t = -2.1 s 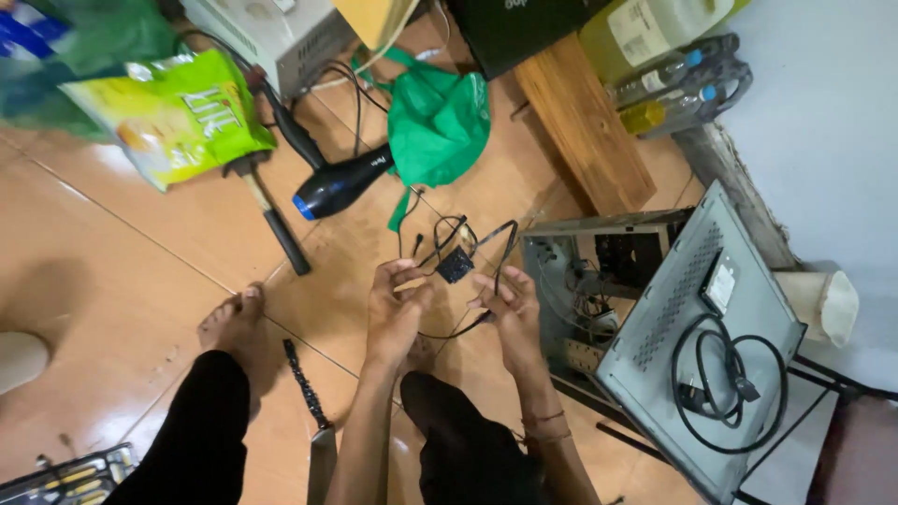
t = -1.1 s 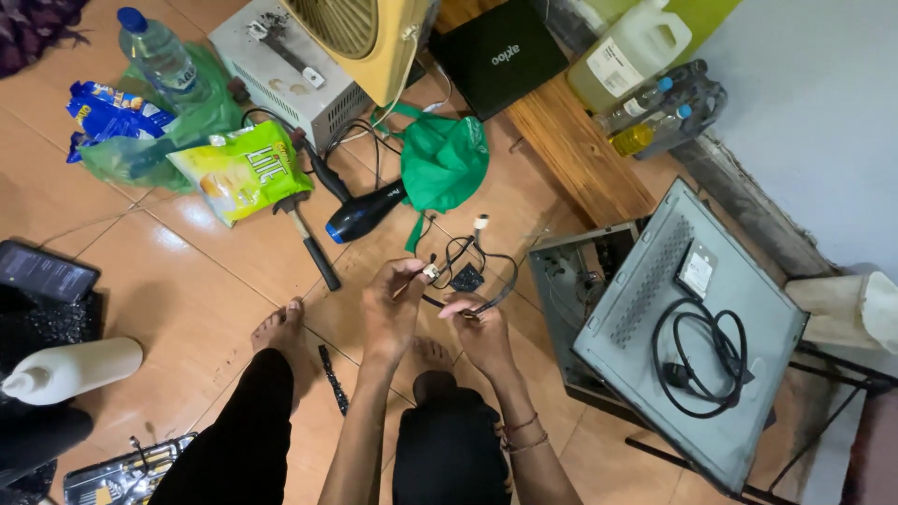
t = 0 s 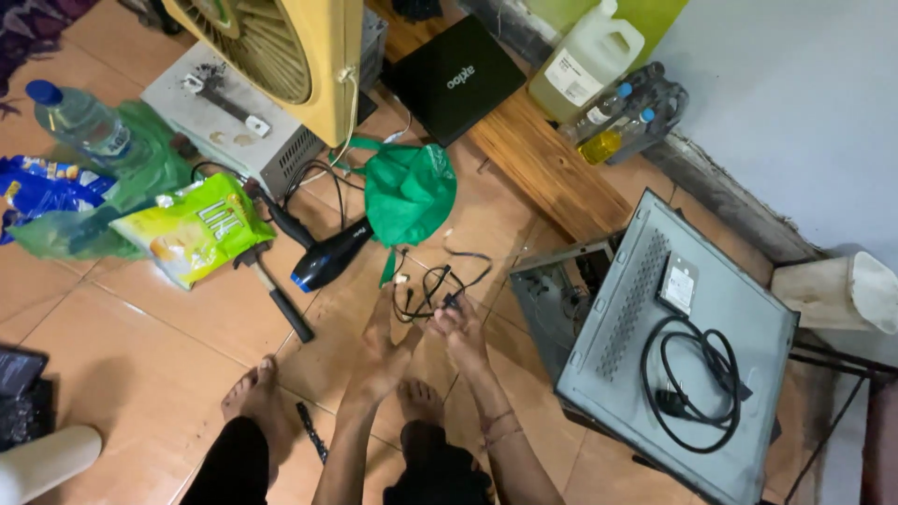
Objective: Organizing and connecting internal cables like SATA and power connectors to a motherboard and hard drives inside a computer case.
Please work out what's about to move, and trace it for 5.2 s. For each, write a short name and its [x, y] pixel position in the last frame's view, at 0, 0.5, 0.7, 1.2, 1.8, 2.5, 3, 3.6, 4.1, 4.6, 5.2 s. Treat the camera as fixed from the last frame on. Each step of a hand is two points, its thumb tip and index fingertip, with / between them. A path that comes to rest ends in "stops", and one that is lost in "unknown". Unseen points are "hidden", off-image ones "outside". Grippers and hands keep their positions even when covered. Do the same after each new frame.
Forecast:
black SATA cable: [460, 290] [446, 261] stops
left hand: [422, 323]/[391, 279] [498, 313]/[493, 291] [479, 308]/[451, 265] outside outside outside outside outside outside outside outside
right hand: [440, 310]/[459, 292] [469, 310]/[465, 277] [486, 355]/[466, 291] [522, 431]/[428, 352] outside outside outside outside outside outside outside

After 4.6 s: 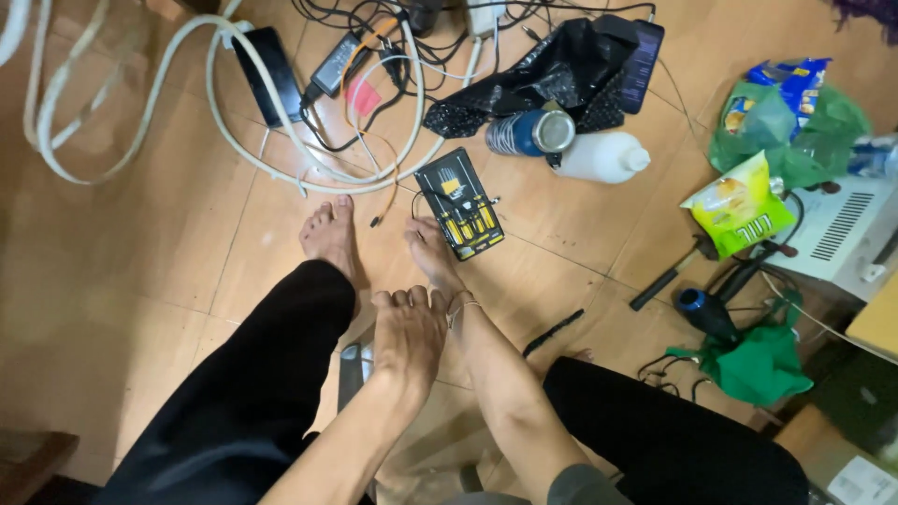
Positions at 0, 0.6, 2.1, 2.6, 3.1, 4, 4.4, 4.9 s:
orange SATA cable: [376, 140] [365, 143] outside outside outside outside outside outside
black SATA cable: [415, 203] [413, 171] outside outside outside outside outside outside
left hand: [420, 322]/[426, 302] [406, 293]/[411, 257] outside outside outside outside outside outside
right hand: [404, 233]/[403, 227] [386, 202]/[389, 189] outside outside outside outside outside outside

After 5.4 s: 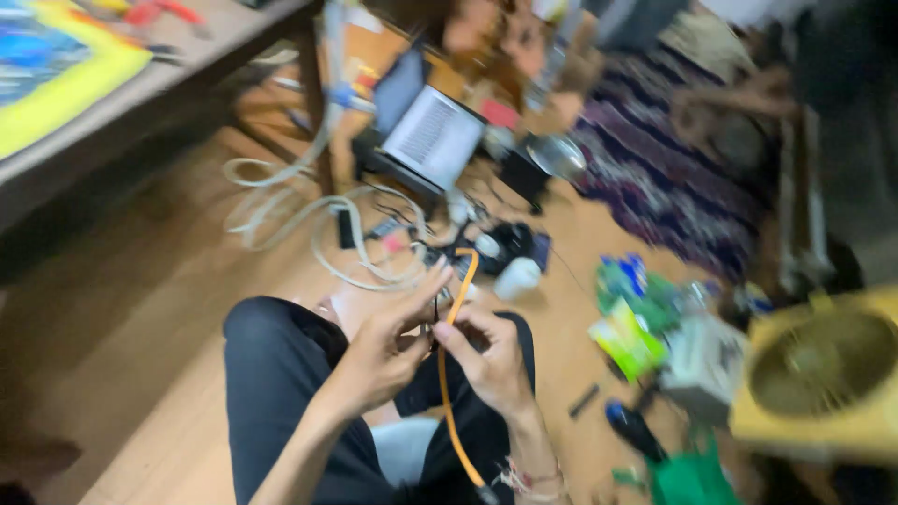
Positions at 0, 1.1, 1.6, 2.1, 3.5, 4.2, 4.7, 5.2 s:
orange SATA cable: [446, 337] outside outside outside [210, 105] [131, 133] [100, 127] [65, 112]
black SATA cable: [435, 316] outside outside outside [190, 97] [91, 116] [71, 115] [36, 97]
left hand: [428, 335]/[448, 266] outside outside [3, 53]/[4, 61] [221, 121]/[231, 140] [133, 131]/[126, 161] [109, 128]/[125, 153] [88, 115]/[83, 144]
right hand: [439, 326]/[436, 334] outside/[12, 82] outside/[0, 93] [35, 72]/[32, 94] [242, 156]/[237, 160] [171, 171]/[170, 185] [160, 169]/[158, 193] [128, 160]/[123, 185]

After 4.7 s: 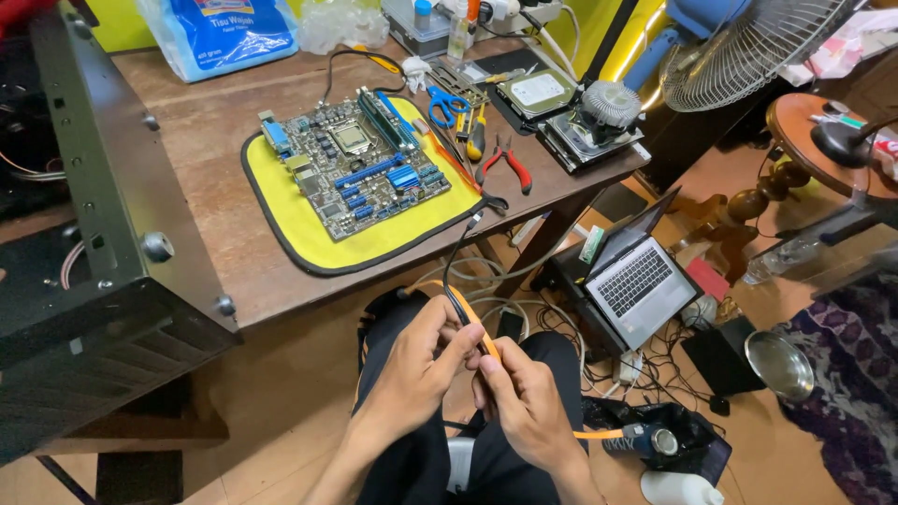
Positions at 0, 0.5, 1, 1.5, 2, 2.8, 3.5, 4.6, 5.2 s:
orange SATA cable: [484, 339] [485, 344] [417, 132] [375, 115] [365, 103] [348, 90] stops
black SATA cable: [460, 311] [458, 310] [299, 206] [266, 123] [254, 125] [305, 151] stops
black SATA cable: [358, 52] [358, 52] [358, 52] [358, 52] [402, 4] [520, 155] outside outside outside
left hand: [478, 327]/[472, 343] [481, 328]/[462, 346] [420, 109]/[405, 125] [374, 84]/[370, 93] [363, 76]/[355, 72] [459, 124]/[452, 54] [845, 485]/[855, 478] outside outside
right hand: [486, 358]/[469, 372] [483, 365]/[461, 375] [464, 173]/[442, 155] [407, 95]/[397, 92] [424, 37]/[418, 36] [550, 144]/[544, 147] outside outside outside

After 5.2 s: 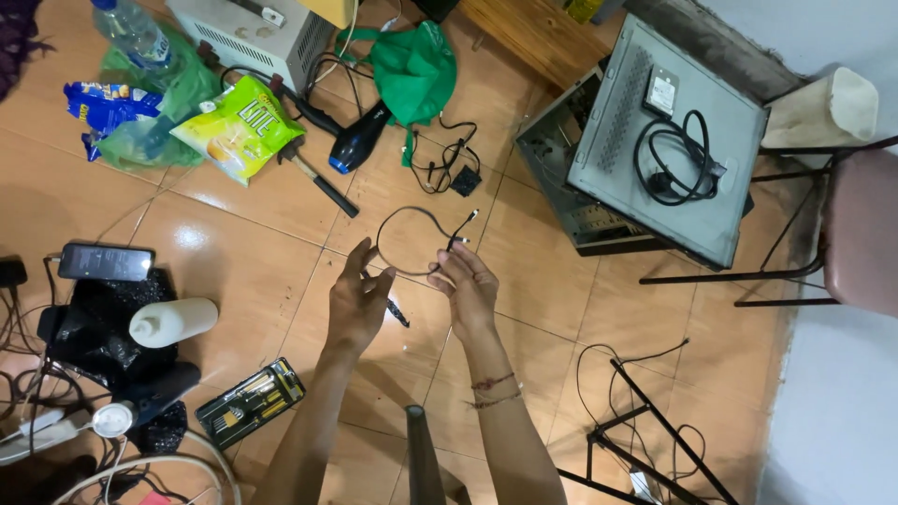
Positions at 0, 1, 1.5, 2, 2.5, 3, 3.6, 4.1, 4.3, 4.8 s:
black SATA cable: [382, 252] [407, 255] [407, 255] hidden hidden hidden hidden hidden hidden hidden
left hand: [390, 272]/[364, 244] [407, 350]/[399, 315] outside/[186, 403] unknown
right hand: [441, 255]/[451, 244] [437, 302]/[441, 283] [199, 462]/[125, 415] unknown

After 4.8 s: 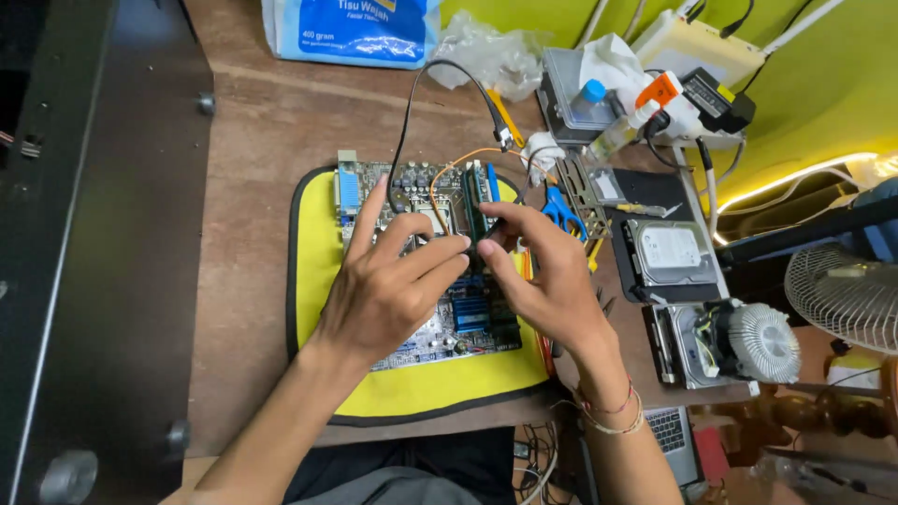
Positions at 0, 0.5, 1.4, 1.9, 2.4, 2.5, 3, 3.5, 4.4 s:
orange SATA cable: [439, 213] [439, 213] [446, 217] [451, 170] [472, 85] [463, 97] [437, 126] [422, 134] [428, 101]
black SATA cable: [400, 196] [575, 233] [583, 151] [529, 98] [514, 62] [506, 71] [486, 119] [460, 95] [390, 130]
left hand: [451, 244]/[457, 256] [543, 220]/[572, 227] [445, 195]/[442, 161] [459, 111]/[474, 107] [454, 82]/[479, 91] [454, 100]/[473, 98] [421, 121]/[416, 109] [407, 140]/[407, 122] [528, 272]/[553, 269]
right hand: [488, 240]/[483, 206] [576, 239]/[590, 205] [588, 192]/[571, 201] [563, 149]/[556, 161] [550, 123]/[544, 141] [550, 122]/[544, 140] [512, 154]/[503, 146] [478, 120]/[474, 114] [573, 312]/[588, 290]

